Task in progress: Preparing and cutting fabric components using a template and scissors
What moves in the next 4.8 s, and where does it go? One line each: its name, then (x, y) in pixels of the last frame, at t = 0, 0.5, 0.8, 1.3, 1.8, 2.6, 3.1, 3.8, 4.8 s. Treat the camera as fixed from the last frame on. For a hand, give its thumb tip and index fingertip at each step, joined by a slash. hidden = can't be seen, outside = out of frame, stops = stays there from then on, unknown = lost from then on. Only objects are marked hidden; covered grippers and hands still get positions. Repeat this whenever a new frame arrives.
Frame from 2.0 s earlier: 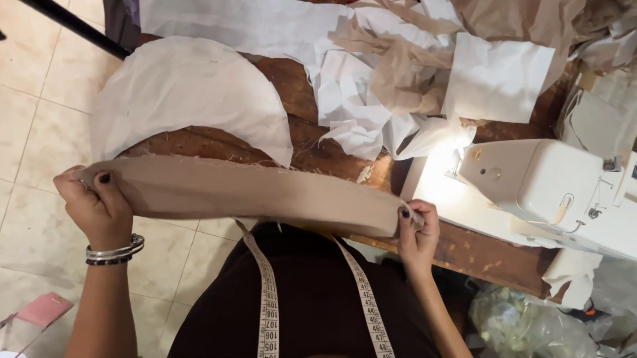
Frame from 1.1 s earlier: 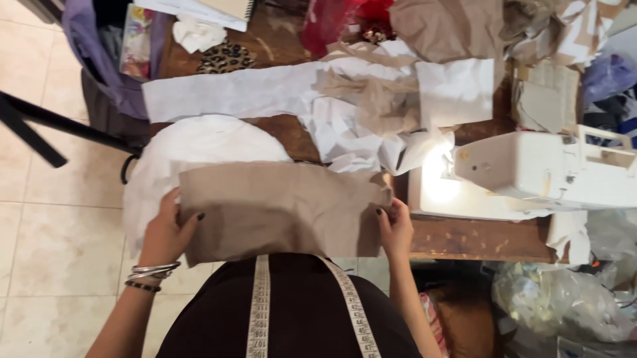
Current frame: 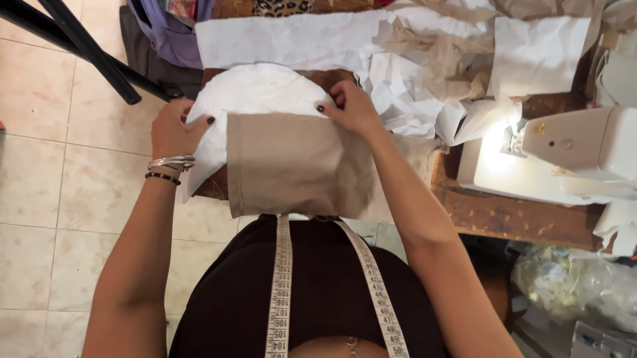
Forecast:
white crescent template with pinned lining: (257, 96) (331, 72) (358, 156) (344, 155) (342, 145) (339, 142) (335, 146) (328, 150) (324, 152)
left hand: (208, 116)/(195, 107) (200, 166)/(209, 163) (287, 147)/(284, 138) (285, 157)/(281, 141) (285, 143)/(283, 132) (326, 152)/(331, 127) (304, 150)/(309, 131) (274, 143)/(268, 139) (377, 222)/(393, 199)

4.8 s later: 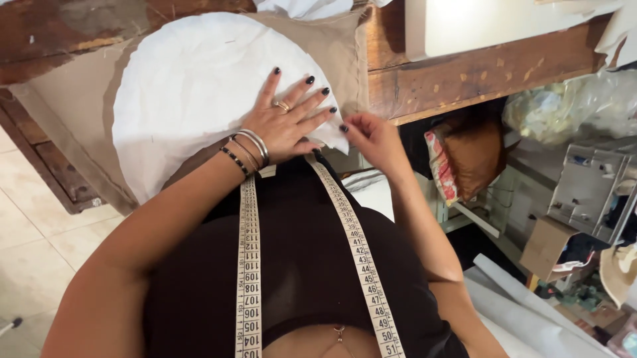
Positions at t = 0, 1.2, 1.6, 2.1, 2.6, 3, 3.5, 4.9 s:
white crescent template with pinned lining: (214, 85) (221, 80) (222, 73) (214, 80) (202, 73) (196, 79) (198, 84) (189, 89)
left hand: (320, 146)/(332, 109) (333, 124)/(342, 88) (259, 108)/(264, 83) (139, 144)/(114, 131) (131, 136)/(118, 129) (128, 146)/(119, 139) (142, 146)/(125, 140) (131, 154)/(114, 147)
right hand: (343, 128)/(342, 128) (348, 142)/(348, 151) (338, 132)/(344, 132) (342, 110)/(347, 104) (327, 115)/(331, 103) (336, 96)/(336, 87) (313, 101)/(321, 77) (305, 91)/(309, 85)

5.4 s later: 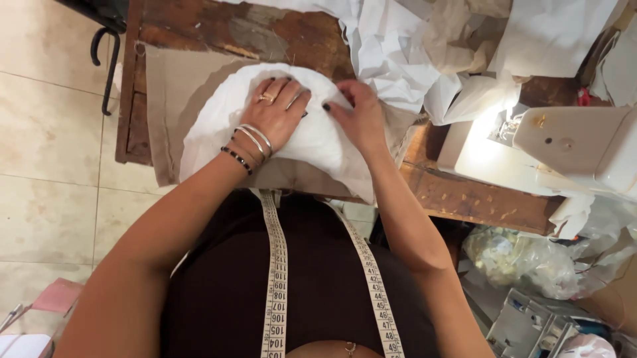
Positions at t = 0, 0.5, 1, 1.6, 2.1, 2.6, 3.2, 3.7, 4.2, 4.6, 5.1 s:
white crescent template with pinned lining: (284, 114) (292, 123) (294, 123) (291, 123) (277, 117) (276, 117) (278, 103) (288, 104) (290, 104) (284, 104) (277, 106)
left hand: (303, 101)/(309, 91) (290, 84)/(295, 71) (291, 85)/(297, 71) (289, 79)/(297, 72) (309, 103)/(318, 90) (323, 127)/(322, 89) (311, 123)/(322, 109) (186, 182)/(169, 182) (170, 164)/(165, 177) (165, 170)/(164, 176) (163, 172)/(163, 176)
right hand: (327, 104)/(338, 86) (337, 95)/(338, 88) (337, 90)/(329, 83) (335, 88)/(338, 82) (360, 125)/(364, 110) (369, 156)/(371, 145) (361, 171)/(371, 155) (360, 167)/(371, 156) (363, 168)/(379, 151) (202, 173)/(190, 163) (186, 179)/(182, 160)

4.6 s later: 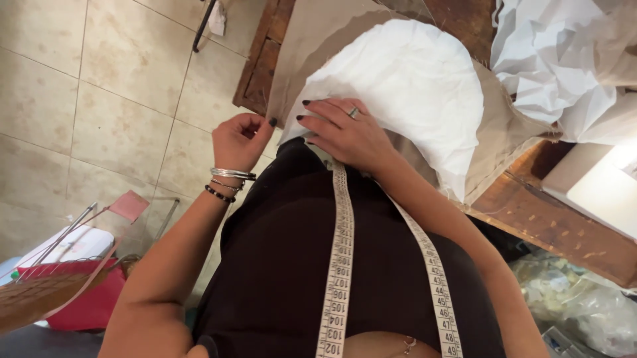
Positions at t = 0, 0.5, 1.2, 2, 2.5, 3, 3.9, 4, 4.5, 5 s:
left hand: (271, 121)/(268, 127) (267, 122)/(266, 126) (288, 143)/(294, 136) (305, 148)/(309, 136) (448, 167)/(478, 153) (451, 183)/(479, 142) (449, 187)/(465, 148) (450, 187)/(468, 150) (432, 169)/(438, 143) (436, 167)/(444, 139)
right hand: (312, 134)/(306, 121) (295, 136)/(296, 116) (297, 130)/(292, 110) (451, 172)/(448, 154) (466, 201)/(466, 193) (467, 208)/(469, 200) (483, 164)/(489, 147) (488, 167)/(490, 151) (468, 166)/(480, 151) (470, 153)/(486, 131)

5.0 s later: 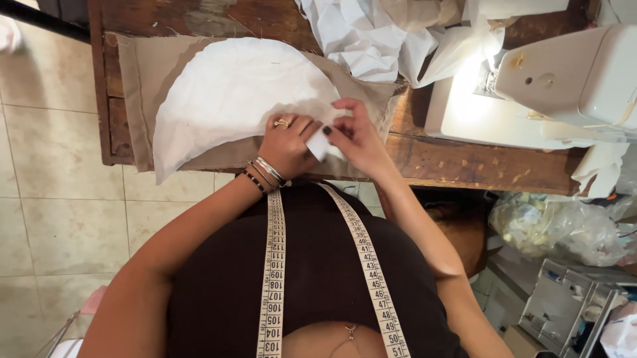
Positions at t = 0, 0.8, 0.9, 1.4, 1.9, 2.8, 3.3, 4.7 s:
white crescent template with pinned lining: (244, 89) (229, 96) (234, 95) (236, 93) (235, 88) (261, 85) (248, 87) (229, 103)
sewing pin: hidden hidden hidden hidden hidden (393, 170) (492, 199) (338, 127)
left hand: (325, 155)/(318, 127) (321, 106)/(311, 110) (318, 112)/(311, 106) (314, 116)/(303, 124) (311, 109)/(304, 123) (332, 155)/(335, 136) (305, 109)/(307, 103) (317, 100)/(310, 68)
right hand: (330, 131)/(339, 107) (337, 112)/(329, 103) (340, 113)/(336, 104) (328, 119)/(332, 115) (317, 126)/(317, 132) (403, 175)/(402, 167) (495, 211)/(494, 205) (343, 131)/(340, 131)

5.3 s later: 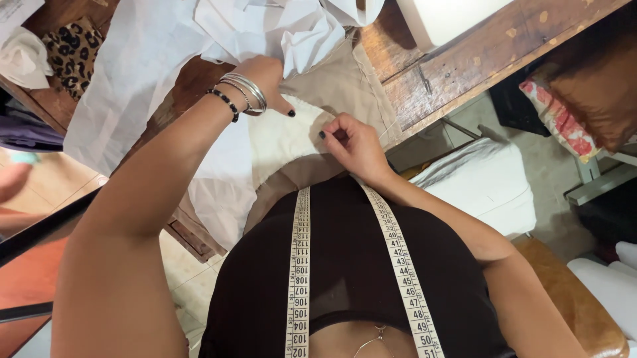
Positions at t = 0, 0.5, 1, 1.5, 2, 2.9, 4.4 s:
taupe rectangular fabric: (299, 171) (299, 171) (298, 172) (298, 173) (290, 177) (290, 177) (161, 197)
white crescent template with pinned lining: (237, 154) (237, 152) (241, 157) (242, 155) (239, 146) (224, 146) (233, 184)
left hand: (292, 116)/(266, 96) (296, 122)/(272, 105) (300, 130)/(281, 116) (298, 131)/(280, 117) (282, 104)/(281, 83) (284, 160)/(282, 152) (222, 156)/(233, 153)
right hand: (324, 135)/(328, 137) (318, 136)/(323, 138) (310, 135)/(313, 136) (312, 138)/(314, 140) (308, 137)/(316, 115) (259, 137)/(261, 78) (226, 135)/(218, 140)

